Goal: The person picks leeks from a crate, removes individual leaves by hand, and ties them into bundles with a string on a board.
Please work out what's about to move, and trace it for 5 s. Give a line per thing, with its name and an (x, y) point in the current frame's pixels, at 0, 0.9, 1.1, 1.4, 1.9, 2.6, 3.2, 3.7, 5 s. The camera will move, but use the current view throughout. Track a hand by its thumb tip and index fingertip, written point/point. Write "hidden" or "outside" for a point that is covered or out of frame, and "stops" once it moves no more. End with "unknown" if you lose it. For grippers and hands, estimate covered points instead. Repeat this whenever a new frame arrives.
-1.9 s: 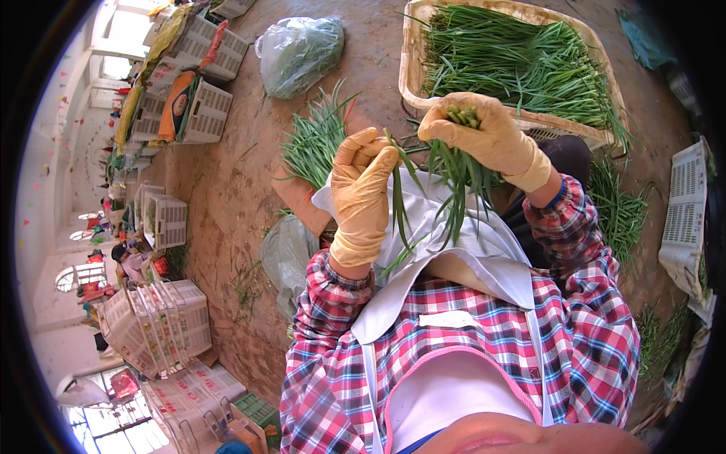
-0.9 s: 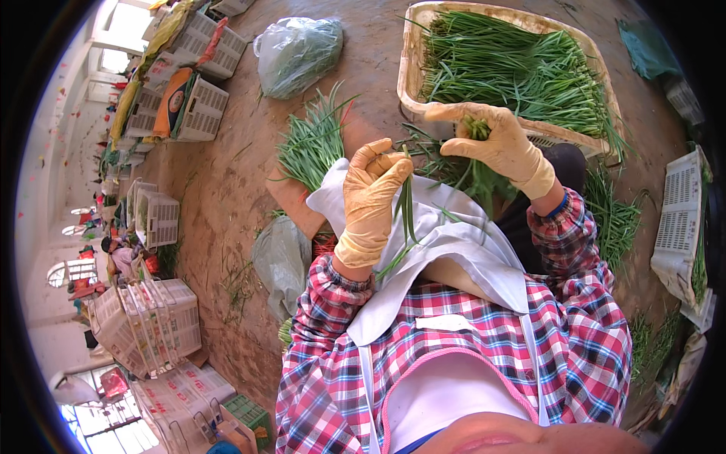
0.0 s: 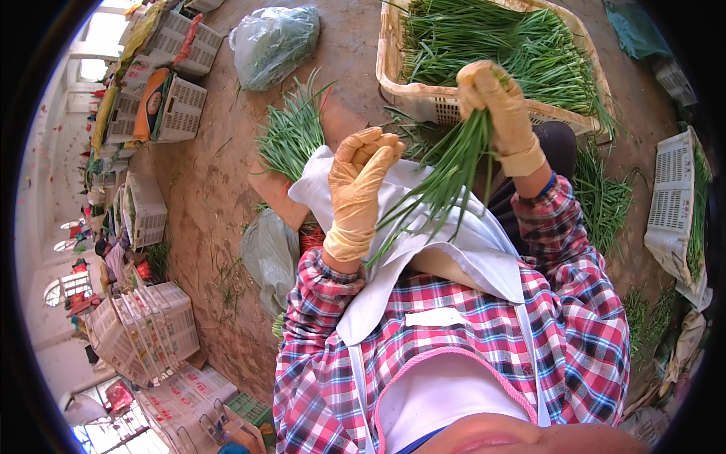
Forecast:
small bunch of green leeks: (463, 150) (468, 129) (437, 147) (456, 159) (454, 165) (400, 133) (375, 113) (243, 172) (287, 147)
left hand: (385, 151)/(380, 130) (356, 142)/(358, 136) (418, 133)/(419, 120) (426, 144)/(424, 124) (425, 141)/(425, 140) (388, 153)/(420, 141) (413, 193)/(426, 170) (236, 191)/(238, 207) (271, 149)/(276, 151)
right hand: (480, 67)/(460, 77) (465, 64)/(456, 69) (411, 126)/(413, 114) (499, 87)/(486, 98) (499, 89)/(482, 106) (389, 222)/(359, 203) (400, 214)/(376, 211) (317, 165)/(298, 156) (285, 135)/(284, 139)

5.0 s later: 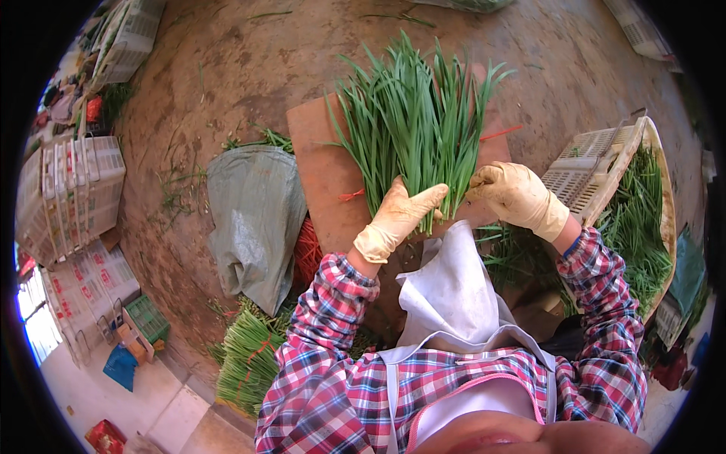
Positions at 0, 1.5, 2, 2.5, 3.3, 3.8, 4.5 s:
small bunch of green leeks: (414, 136) (397, 126) stops
left hand: (440, 190)/(435, 186) (436, 174)/(382, 124) unknown
right hand: (488, 199)/(477, 196) (366, 57)/(368, 60) (367, 82)/(362, 79) (347, 83)/(329, 83) (341, 73)/(337, 64) (479, 157)/(480, 154) (445, 235)/(445, 235)

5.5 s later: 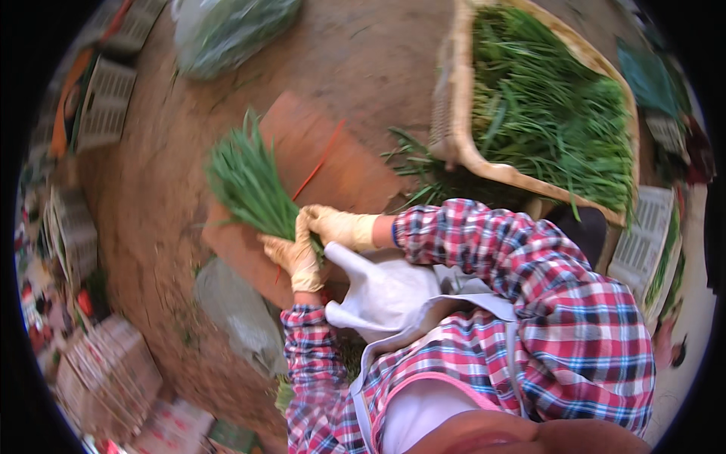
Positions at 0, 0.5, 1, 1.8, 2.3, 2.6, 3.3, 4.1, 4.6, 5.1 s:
large bunch of green leeks: hidden hidden hidden hidden hidden (587, 43) (576, 44) (592, 51) (560, 41) (569, 39)
left hand: (308, 215)/(264, 227) (434, 295)/(360, 275) (649, 227)/(642, 196) (605, 183)/(599, 167) (602, 187)/(594, 173) (601, 185)/(593, 171) (599, 187)/(589, 172) (598, 190)/(586, 180) stops
right hand: (314, 234)/(304, 218) (610, 250)/(611, 227) (684, 247)/(679, 243) (557, 89)/(560, 79) (561, 81)/(559, 63) (542, 30)/outside (546, 39)/(539, 17) (593, 30)/(593, 24) (536, 23)/(531, 2) (553, 26)/(547, 13)

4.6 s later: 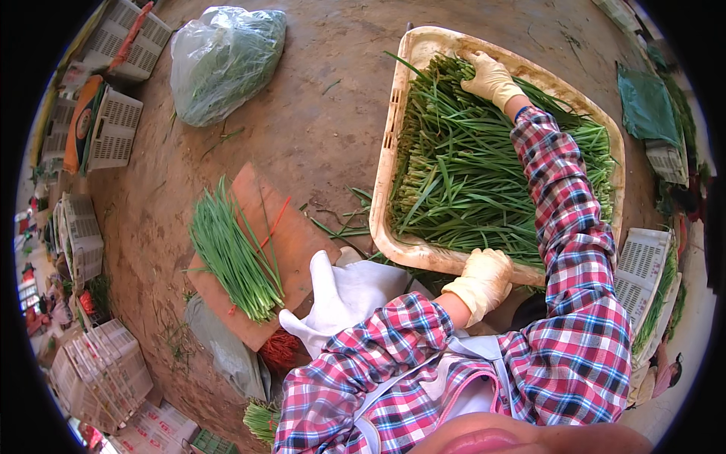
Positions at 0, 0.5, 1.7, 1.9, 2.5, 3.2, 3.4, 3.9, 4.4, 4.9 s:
large bunch of green leeks: (499, 95) (510, 92) outside outside (474, 446) (372, 382) (379, 367) (380, 351) (379, 350) (378, 318)
single long leek: hidden hidden hidden hidden hidden outside (173, 447) (199, 373) (210, 377) (212, 352)
left hand: (508, 282)/(498, 270) (507, 286)/(496, 273) outside outside/(513, 445) (489, 446)/(496, 427) (411, 409)/(411, 395) (404, 413)/(405, 396) (394, 419)/(398, 390) (392, 418)/(395, 399) (393, 411)/(397, 388)
right hand: (466, 80)/(463, 52) (484, 80)/(480, 63) outside outside outside outside outside (192, 372)/(190, 362) (199, 378)/(196, 365) (223, 370)/(226, 361)

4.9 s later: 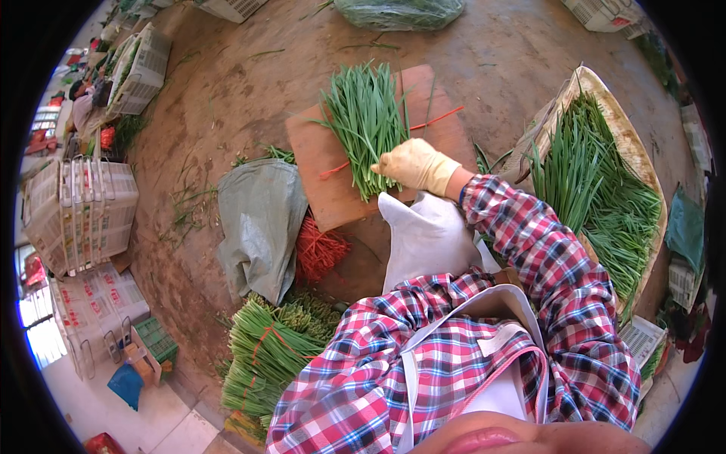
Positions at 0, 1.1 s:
large bunch of green leeks: (564, 187) (606, 256)
left hand: (566, 266)/(564, 251) (584, 290)/(583, 273)
right hand: (382, 169)/(387, 165) (600, 277)/(608, 259)

